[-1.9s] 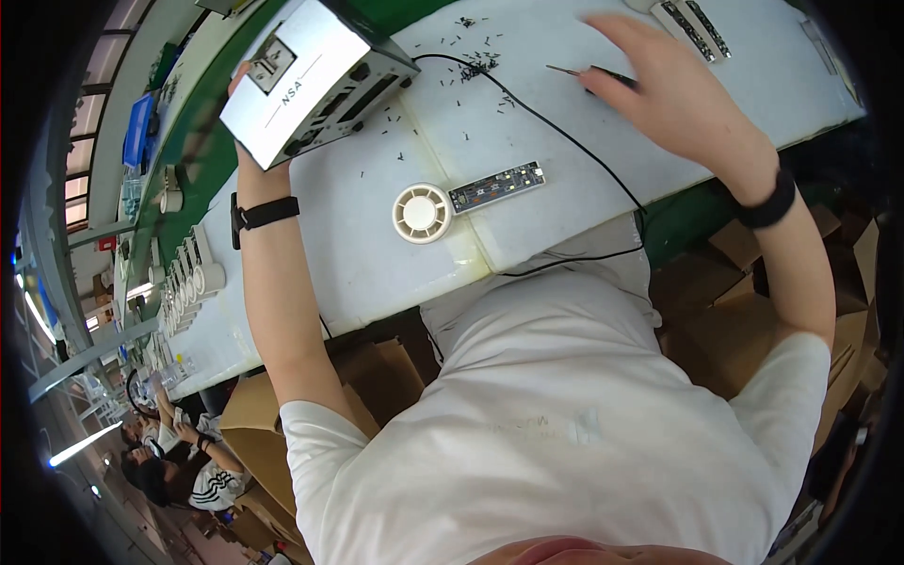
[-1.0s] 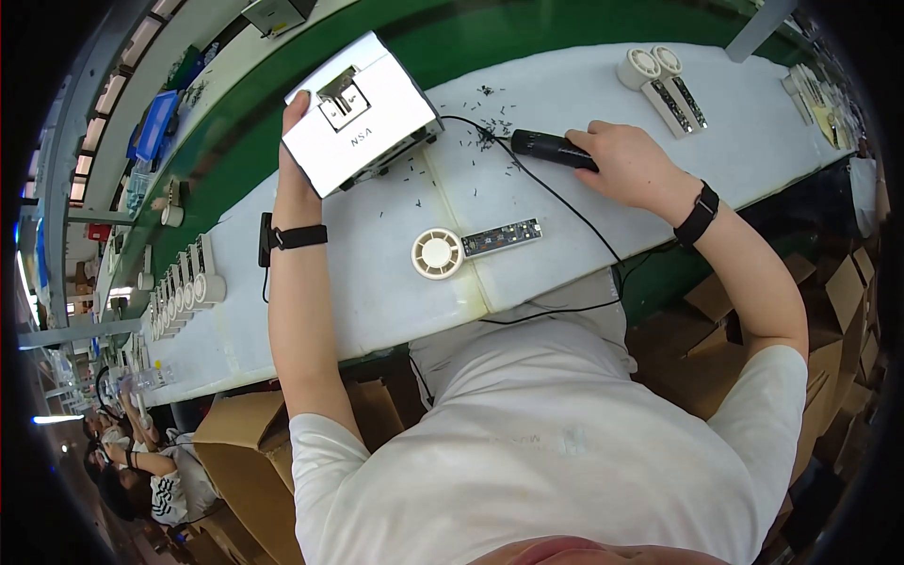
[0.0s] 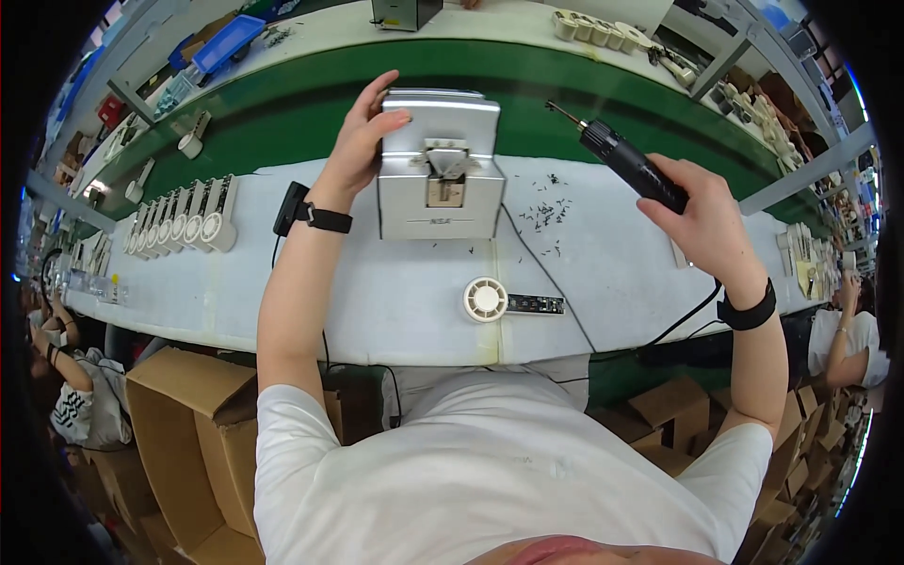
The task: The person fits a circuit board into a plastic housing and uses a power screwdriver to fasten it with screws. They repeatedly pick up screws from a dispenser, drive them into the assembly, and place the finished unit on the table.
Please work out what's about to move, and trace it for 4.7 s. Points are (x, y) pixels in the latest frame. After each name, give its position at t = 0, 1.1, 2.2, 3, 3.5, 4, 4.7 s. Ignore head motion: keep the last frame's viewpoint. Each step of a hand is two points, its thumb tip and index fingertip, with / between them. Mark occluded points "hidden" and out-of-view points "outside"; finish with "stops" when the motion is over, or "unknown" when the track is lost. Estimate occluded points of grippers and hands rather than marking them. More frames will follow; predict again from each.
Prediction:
silver screw dispenser: (439, 165) (361, 209) stops
black power screwdriver: (634, 167) (457, 165) (602, 217) (609, 213) (593, 251) (607, 241) (597, 262)
left hand: (404, 114)/(397, 79) (366, 166)/(372, 136) (478, 197)/(486, 189) (540, 176)/(542, 180) (369, 154)/(373, 154) (370, 159)/(366, 162) (498, 234)/(501, 229)
right hand: (651, 205)/(649, 163) (502, 189)/(488, 159) (610, 241)/(611, 220) (622, 239)/(621, 218) (606, 276)/(603, 252) (614, 265)/(618, 248) (612, 291)/(611, 264)

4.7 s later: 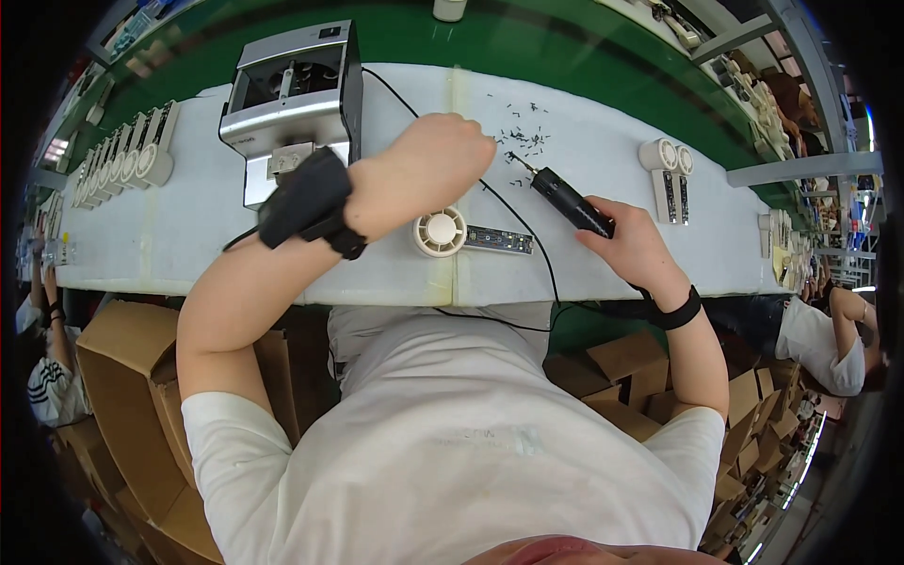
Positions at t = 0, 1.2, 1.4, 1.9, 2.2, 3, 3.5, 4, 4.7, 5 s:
black power screwdriver: (572, 203) (569, 191) (580, 185) (587, 175) (507, 110) (560, 203) (582, 198) (571, 196) (562, 213) (586, 202)
white fan housing with circuit board: (155, 157) (155, 157) (155, 157) (155, 157) hidden hidden hidden (152, 148) (186, 55) (190, 47)
left hand: (460, 159)/(464, 154) (303, 69)/(308, 63) (310, 72)/(313, 67) (351, 61)/(357, 39) (379, 79)/(372, 46) (332, 69)/(330, 64) (197, 99)/(194, 86) (168, 164)/(146, 149) (191, 63)/(175, 69) (200, 48)/(179, 44)
right hand: (586, 238)/(587, 209) (578, 222)/(584, 193) (585, 216)/(594, 191) (595, 213)/(601, 177) (529, 154)/(528, 104) (571, 230)/(576, 199) (585, 227)/(591, 197) (575, 227)/(582, 197) (570, 241)/(577, 209) (591, 234)/(595, 212)

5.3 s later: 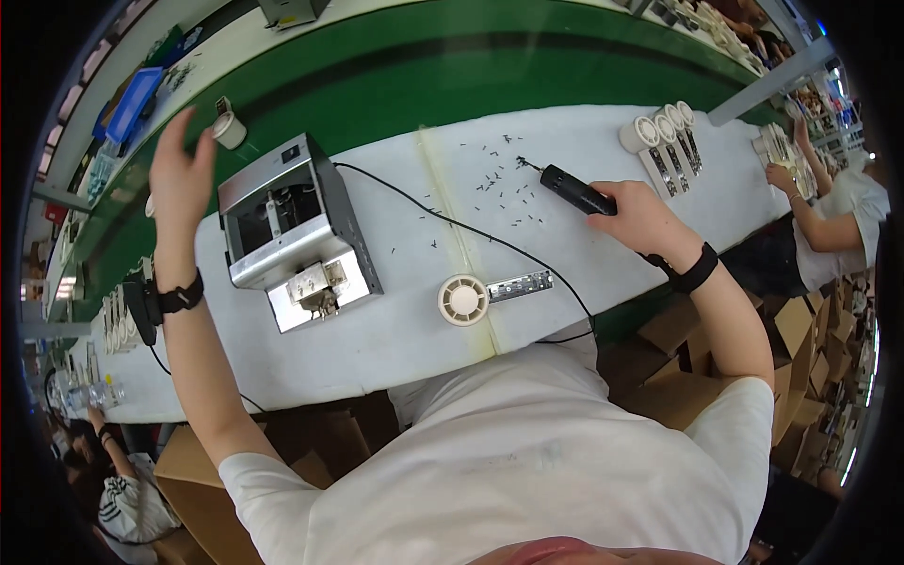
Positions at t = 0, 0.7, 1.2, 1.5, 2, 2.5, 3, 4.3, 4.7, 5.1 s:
black power screwdriver: (578, 192) (384, 165) (529, 205) (515, 224) (504, 203) (512, 189) (398, 159) (519, 244) (475, 237) (493, 205)
left hand: (208, 132)/(193, 108) (299, 181)/(298, 159) (299, 192)/(297, 188) (295, 201)/(290, 196) (320, 264)/(320, 252) (309, 222)/(303, 198) (301, 181)/(296, 161) (337, 325)/(336, 307) (369, 344)/(365, 326) (337, 280)/(315, 257)
right hand: (596, 218)/(592, 200) (434, 190)/(414, 150) (557, 227)/(541, 197) (547, 244)/(529, 216) (531, 222)/(521, 202) (543, 216)/(522, 182) (453, 182)/(421, 139) (550, 258)/(528, 229) (510, 253)/(486, 226) (534, 232)/(502, 194)

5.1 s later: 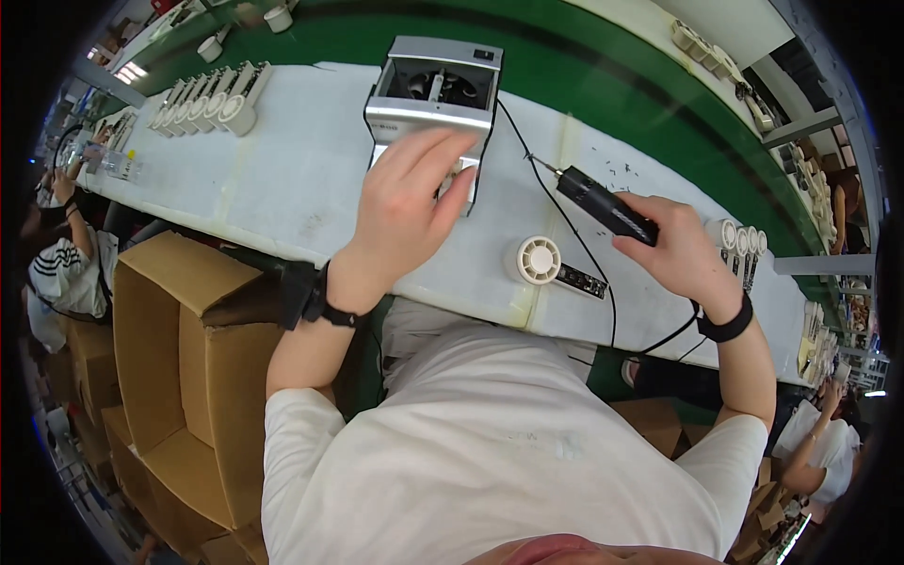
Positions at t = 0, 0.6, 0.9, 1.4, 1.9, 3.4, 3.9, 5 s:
black power screwdriver: (607, 206) (584, 134) (653, 193) (643, 255) (656, 206) (650, 214) (570, 200) (629, 245)
left hand: (465, 173)/(468, 141) (487, 96)/(480, 91) (455, 81)/(453, 78) (458, 80)/(457, 73) (587, 168)/(588, 163) (493, 55)/(497, 50) (456, 88)/(450, 88) (569, 194)/(569, 182)
right hand: (626, 246)/(618, 203) (607, 178)/(596, 132) (659, 233)/(664, 197) (648, 285)/(650, 260) (662, 234)/(666, 218) (658, 250)/(656, 220) (587, 231)/(584, 207) (639, 275)/(639, 259)

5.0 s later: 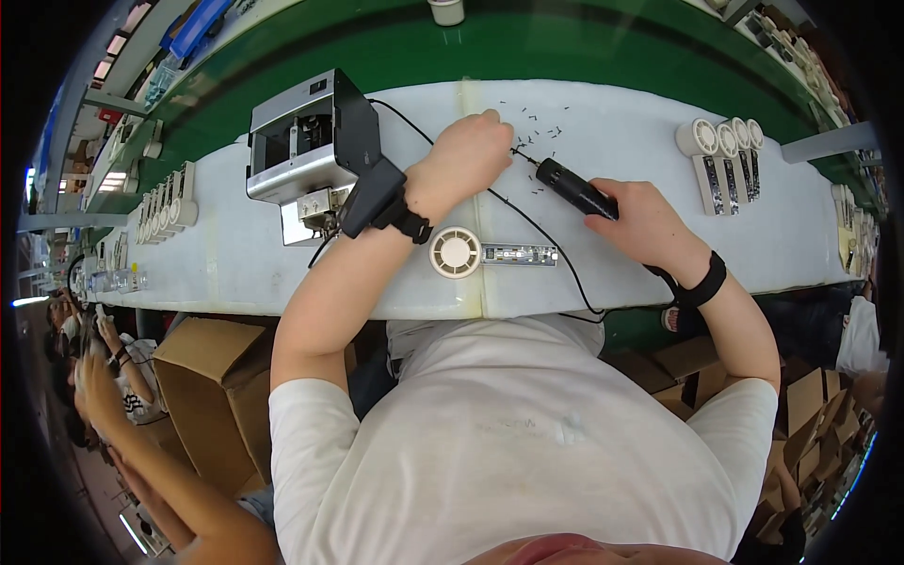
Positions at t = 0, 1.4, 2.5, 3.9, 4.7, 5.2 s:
black power screwdriver: (576, 189) (592, 176) (422, 113) (601, 238) (618, 207) (614, 184)
left hand: (497, 158)/(494, 145) (291, 124)/(291, 117) (344, 115)/(340, 99) (383, 128)/(390, 115) (496, 168)/(503, 165) (548, 147)/(551, 142)
right hand: (597, 220)/(596, 200) (609, 209)/(608, 182) (461, 148)/(451, 107) (619, 270)/(614, 231) (632, 242)/(631, 209) (632, 219)/(629, 183)

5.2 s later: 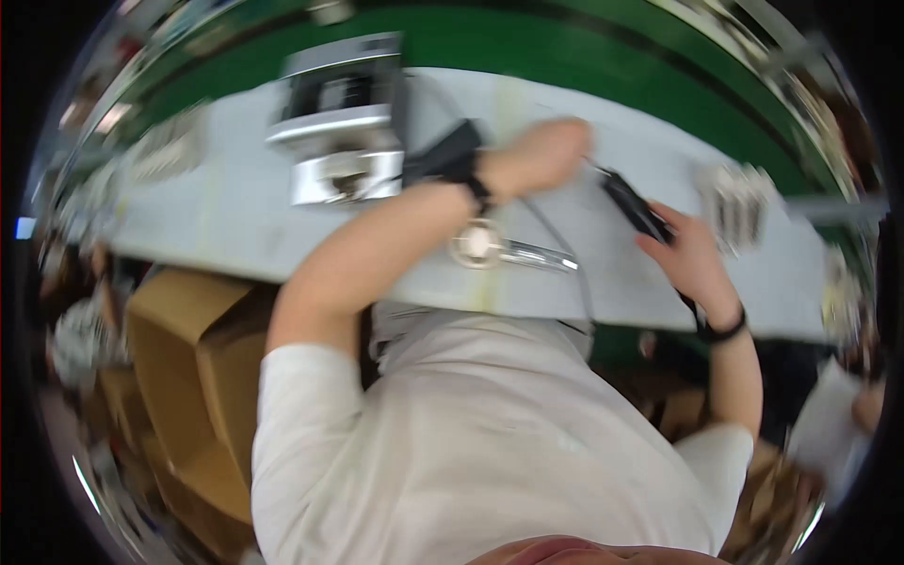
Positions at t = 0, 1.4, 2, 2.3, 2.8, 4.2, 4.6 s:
black power screwdriver: (636, 208) (603, 154) (625, 183) (629, 176) (618, 135) (632, 202) (598, 127)
left hand: (578, 159)/(581, 155) (378, 75)/(388, 71) (532, 115)/(534, 101) (546, 128)/(538, 118) (525, 83)/(529, 79) (480, 78)/(471, 61) (476, 80)/(473, 52)
right hand: (646, 243)/(649, 209) (613, 183)/(616, 159) (633, 214)/(636, 190) (637, 208)/(639, 187) (635, 180)/(630, 133) (643, 237)/(642, 203) (622, 178)/(611, 129)

